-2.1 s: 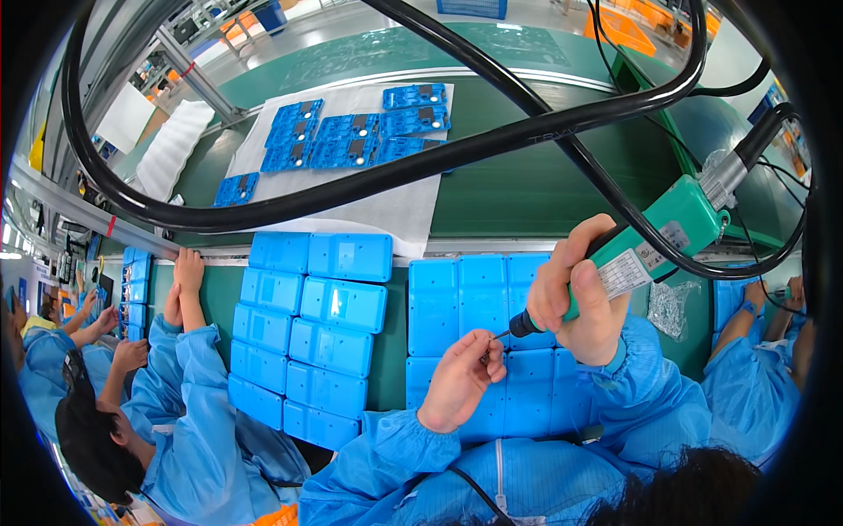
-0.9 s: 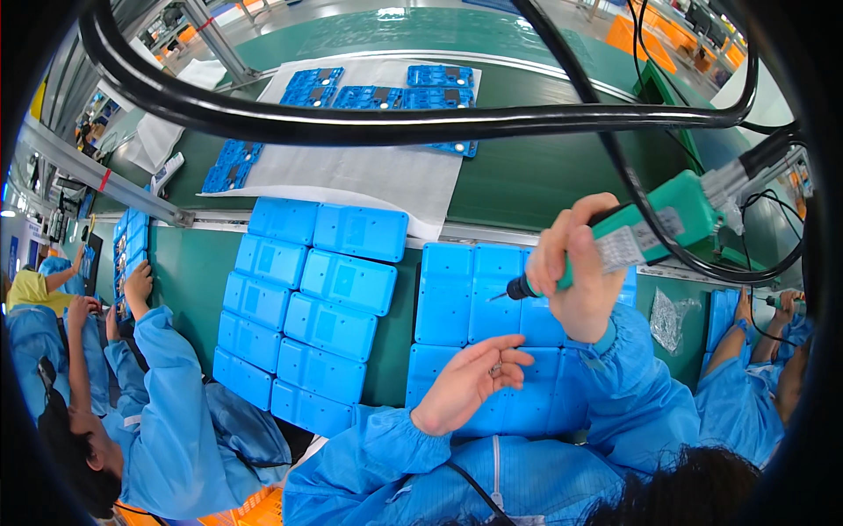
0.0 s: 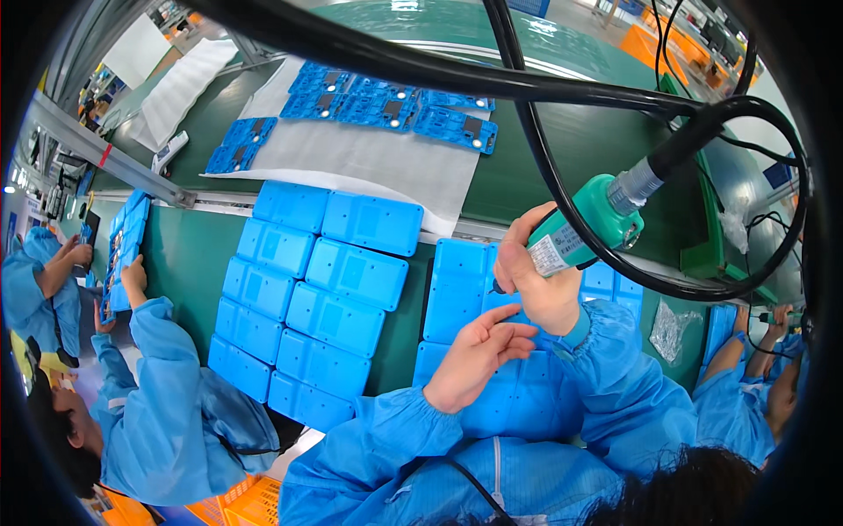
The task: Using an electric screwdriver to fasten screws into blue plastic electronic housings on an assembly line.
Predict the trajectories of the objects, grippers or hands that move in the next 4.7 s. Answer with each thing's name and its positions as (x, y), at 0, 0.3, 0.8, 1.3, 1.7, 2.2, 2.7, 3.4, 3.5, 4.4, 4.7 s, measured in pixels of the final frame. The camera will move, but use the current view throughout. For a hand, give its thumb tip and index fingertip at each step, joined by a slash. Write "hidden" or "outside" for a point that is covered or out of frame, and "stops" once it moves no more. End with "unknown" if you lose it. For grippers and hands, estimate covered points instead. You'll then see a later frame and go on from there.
green electric screwdriver: (574, 234) (573, 240) (665, 255) (665, 275) (614, 244) (591, 244) (571, 245) (658, 276) (658, 295) (617, 268) (544, 239)
left hand: (511, 325)/(527, 316) (518, 324)/(530, 327) (473, 335)/(476, 353) (474, 336)/(482, 345) (480, 357)/(499, 354) (465, 349)/(483, 360) (456, 333)/(471, 347) (448, 321)/(449, 357) (452, 325)/(460, 349) (444, 328)/(466, 342) (451, 327)/(471, 330)
right hand: (501, 245)/(518, 233) (495, 250)/(512, 237) (606, 261)/(586, 246) (606, 293)/(582, 264) (545, 245)/(553, 237) (513, 253)/(531, 233) (493, 257)/(514, 242) (611, 286)/(577, 263) (611, 313)/(580, 280) (528, 286)/(529, 254) (447, 260)/(470, 234)

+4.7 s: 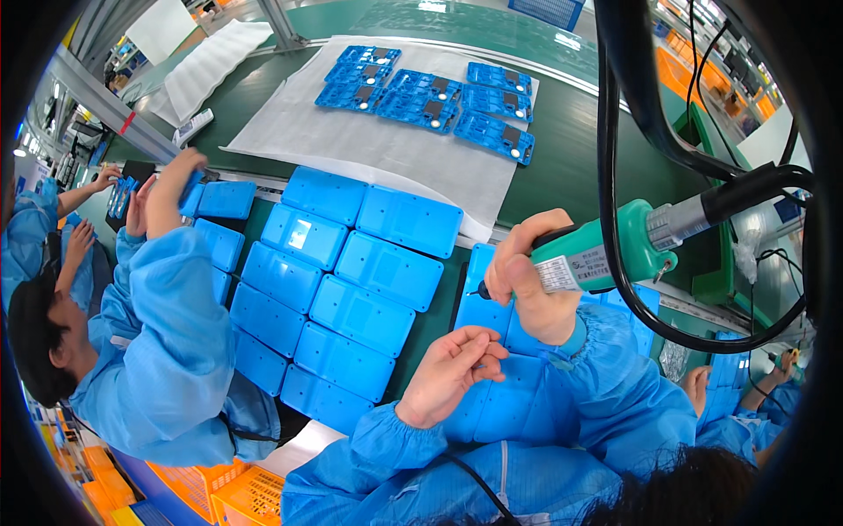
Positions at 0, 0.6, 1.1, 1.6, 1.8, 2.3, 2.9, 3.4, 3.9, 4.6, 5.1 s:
green electric screwdriver: (594, 254) (575, 249) (541, 230) (582, 216) (676, 308) (670, 348) (666, 324) (622, 292) (603, 308) (704, 351) (704, 361)
left hand: (481, 332)/(499, 336) (492, 311)/(506, 327) (497, 297)/(512, 315) (499, 321)/(497, 345) (489, 360)/(487, 384) (483, 365)/(495, 379) (486, 357)/(505, 373) (493, 364)/(493, 396) (481, 330)/(493, 342) (505, 365)/(517, 372) (516, 365)/(529, 378)
right hand: (505, 266)/(522, 242) (486, 260)/(507, 241) (460, 255)/(484, 241) (506, 233)/(515, 214) (624, 311)/(604, 284) (634, 373)/(605, 337) (621, 337)/(602, 306) (554, 293)/(561, 273) (517, 309)/(542, 293) (670, 362)/(648, 324) (662, 386)/(647, 341)

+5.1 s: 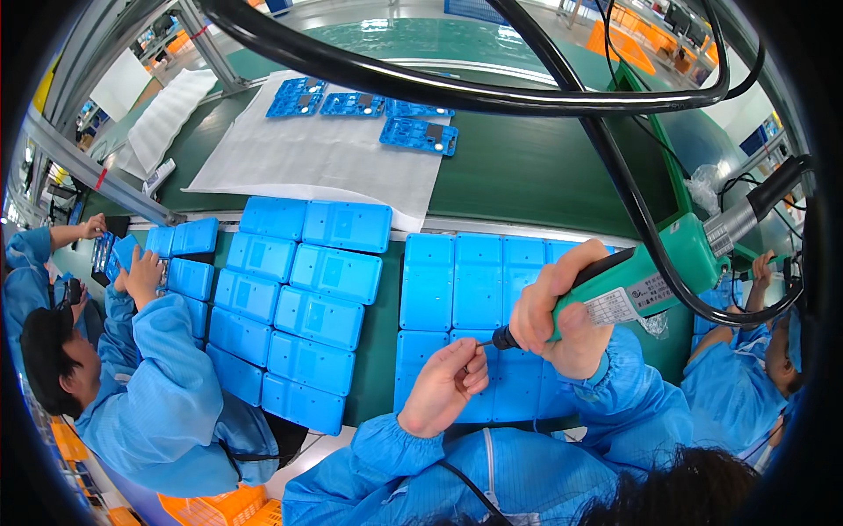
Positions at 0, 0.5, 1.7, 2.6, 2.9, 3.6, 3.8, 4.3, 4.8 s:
green electric screwdriver: (632, 283) (607, 249) (581, 242) (660, 310) (661, 316) (655, 264) (644, 265) stops
left hand: (467, 341)/(483, 352) (475, 350)/(492, 355) (502, 359)/(500, 362) (509, 366)/(510, 357) (512, 366)/(512, 353) (475, 347)/(495, 358) (485, 349)/(504, 355) (502, 340)/(513, 348) (515, 345)/(516, 366)
right hand: (579, 315)/(562, 279) (550, 252)/(554, 235) (514, 264)/(526, 239) (616, 343)/(596, 312) (610, 344)/(597, 310) (606, 264)/(604, 251) (600, 263)/(592, 257) (579, 267)/(588, 251) (593, 270)/(602, 246)

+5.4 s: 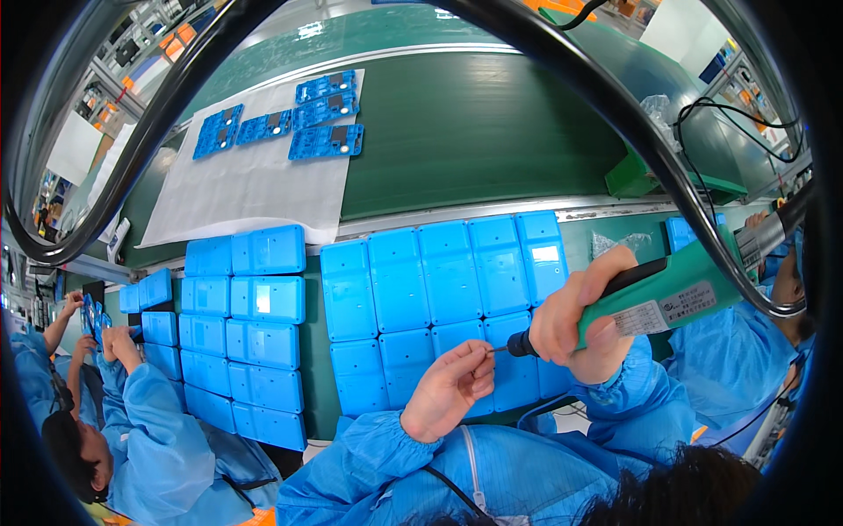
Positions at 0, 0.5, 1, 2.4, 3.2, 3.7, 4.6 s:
green electric screwdriver: (657, 295) (661, 292) (669, 244) (611, 252) (663, 255) (689, 260) hidden
left hand: (478, 347)/(488, 357) (485, 342)/(494, 357) (507, 339)/(526, 339) (512, 326)/(510, 319) (514, 323)/(511, 314) (529, 307)/(530, 285) (533, 288)/(542, 298)
right hand: (611, 330)/(588, 285) (614, 329)/(590, 287) (608, 254)/(605, 230) (530, 265)/(543, 229) (594, 277)/(590, 254) (614, 266)/(623, 240) unknown

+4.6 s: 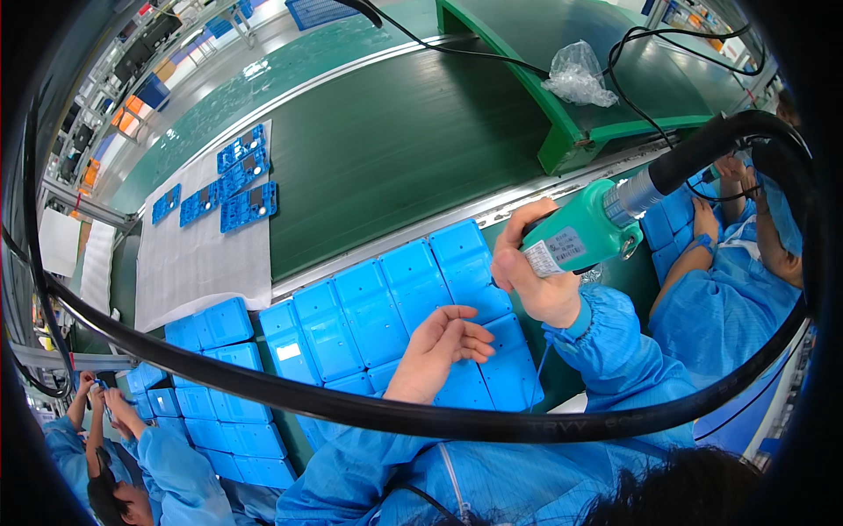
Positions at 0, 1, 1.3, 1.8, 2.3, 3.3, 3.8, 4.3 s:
green electric screwdriver: hidden (662, 266) (643, 291) (633, 298) (653, 283) (589, 291) (616, 254) (639, 337)
left hand: (460, 312)/(477, 317) (481, 330)/(482, 354) (476, 340)/(487, 352) (480, 340)/(488, 354) (477, 331)/(489, 335) (456, 324)/(475, 294) (458, 327)/(471, 295) (459, 431)/(473, 404)

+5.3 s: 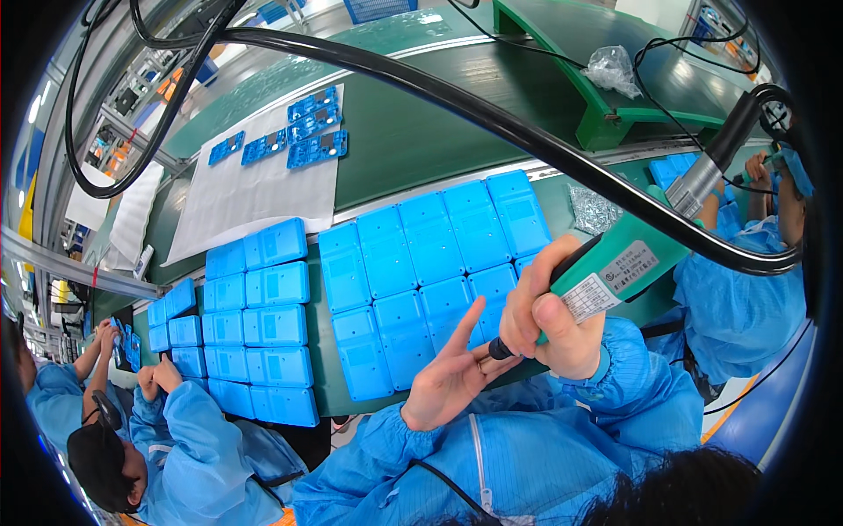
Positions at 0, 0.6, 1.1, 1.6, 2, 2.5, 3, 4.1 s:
green electric screwdriver: (619, 263) (627, 260) (640, 255) (639, 257) (647, 240) (648, 229) (643, 222) (617, 221)
left hand: (474, 354)/(484, 303) (485, 369)/(485, 360) (487, 364)/(490, 351) (489, 360)/(493, 350) (496, 354)/(506, 348) (498, 349)/(510, 342) (498, 348)/(510, 347) (513, 240)/(528, 195)
right hand: (547, 303)/(542, 280) (560, 299)/(550, 278) (579, 290)/(567, 272) (583, 290)/(568, 267) (590, 274)/(577, 258) (600, 260)/(581, 246) (596, 254)/(576, 246) (535, 224)/(551, 207)

